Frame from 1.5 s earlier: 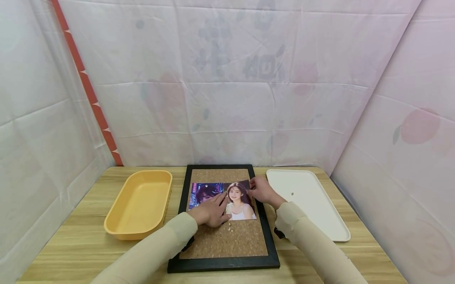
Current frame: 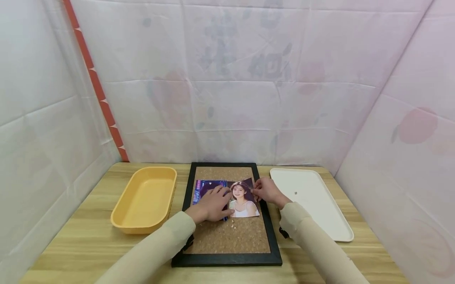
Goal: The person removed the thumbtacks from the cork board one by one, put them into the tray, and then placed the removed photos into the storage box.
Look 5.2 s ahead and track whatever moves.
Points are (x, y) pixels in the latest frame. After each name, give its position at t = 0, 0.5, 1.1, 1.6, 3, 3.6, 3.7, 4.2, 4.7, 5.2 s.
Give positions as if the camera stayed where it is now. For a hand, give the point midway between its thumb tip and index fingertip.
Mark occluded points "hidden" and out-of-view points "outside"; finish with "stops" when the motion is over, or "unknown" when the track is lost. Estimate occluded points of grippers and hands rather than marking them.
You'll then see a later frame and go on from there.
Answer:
left hand: (238, 205) (222, 201) (203, 203) (192, 202) (131, 211) stops
right hand: (257, 193) (257, 193) (258, 194) (258, 194) (258, 194) (258, 193) (258, 192) (260, 187) (258, 185) (254, 183)

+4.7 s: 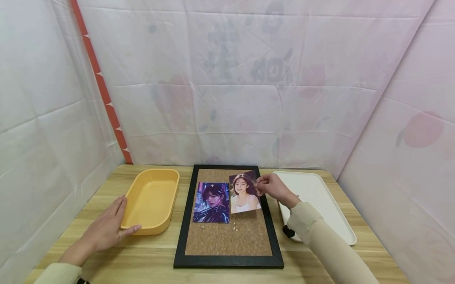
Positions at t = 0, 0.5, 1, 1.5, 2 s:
photo of a woman in a white top: (245, 192) (241, 191) (237, 190) (231, 186) (226, 186)
right hand: (260, 187) (257, 185) (254, 183) (248, 181) (243, 178)

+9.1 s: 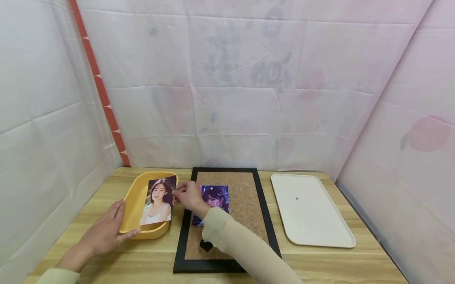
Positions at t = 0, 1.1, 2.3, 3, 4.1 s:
photo of a woman in a white top: (159, 200) (151, 201) (149, 202) (146, 205) (150, 207)
right hand: (176, 194) (166, 194) (163, 195) (161, 198) (161, 203)

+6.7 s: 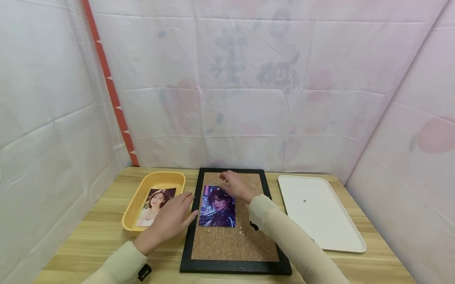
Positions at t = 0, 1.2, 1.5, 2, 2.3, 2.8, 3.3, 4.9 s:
left hand: (198, 206) (214, 212) stops

